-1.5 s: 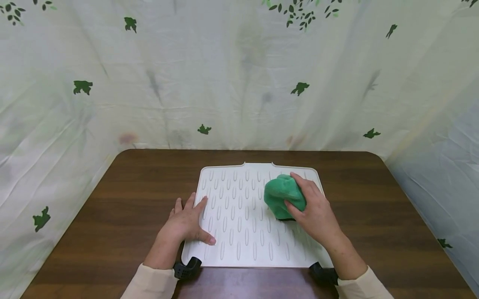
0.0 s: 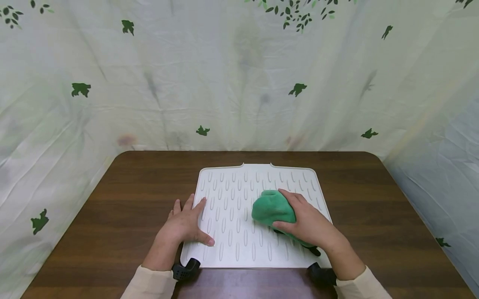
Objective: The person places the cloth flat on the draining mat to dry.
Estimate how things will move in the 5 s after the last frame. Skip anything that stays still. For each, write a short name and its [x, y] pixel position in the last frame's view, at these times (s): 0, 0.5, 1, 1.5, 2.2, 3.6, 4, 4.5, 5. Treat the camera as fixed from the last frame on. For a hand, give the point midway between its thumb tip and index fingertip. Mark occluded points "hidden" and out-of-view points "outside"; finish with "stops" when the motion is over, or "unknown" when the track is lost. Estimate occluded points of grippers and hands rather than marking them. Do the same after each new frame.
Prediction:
green cloth with black trim: [275, 212] [283, 215] [280, 225] [278, 221] [275, 218] [273, 211] [269, 220] stops
left hand: [202, 220] [206, 214] [243, 220] [238, 220] [229, 211] [218, 207] [222, 205] [230, 210] [232, 221]
right hand: [269, 206] [284, 207] [287, 217] [285, 203] [294, 202] [295, 188] [290, 210] [284, 206] [283, 201]

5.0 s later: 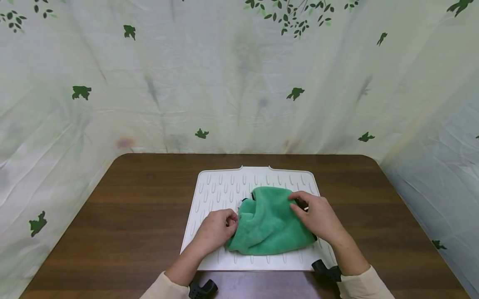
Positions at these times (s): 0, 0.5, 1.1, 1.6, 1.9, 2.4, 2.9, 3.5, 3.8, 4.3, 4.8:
green cloth with black trim: [270, 223] [272, 222] [271, 224] [270, 226] [272, 218] [272, 220] [271, 221] [267, 206] [268, 209] [268, 210] [264, 218]
left hand: [231, 223] [224, 219] [214, 211] [211, 210] [203, 185] [209, 198] [225, 216] [215, 187] [225, 212] [225, 232] [208, 232]
right hand: [281, 204] [289, 197] [294, 214] [292, 209] [297, 202] [294, 205] [290, 208] [295, 186] [295, 203] [295, 212] [295, 215]

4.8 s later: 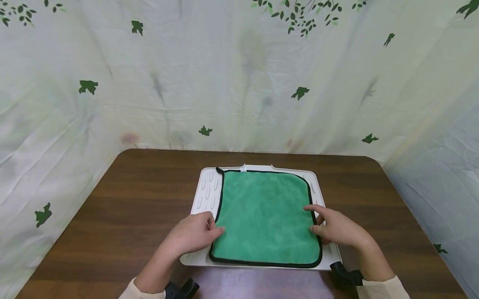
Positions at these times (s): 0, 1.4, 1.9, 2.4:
left hand: [210, 229] [219, 174] [216, 210] unknown
right hand: [298, 215] [298, 216] [305, 237] unknown

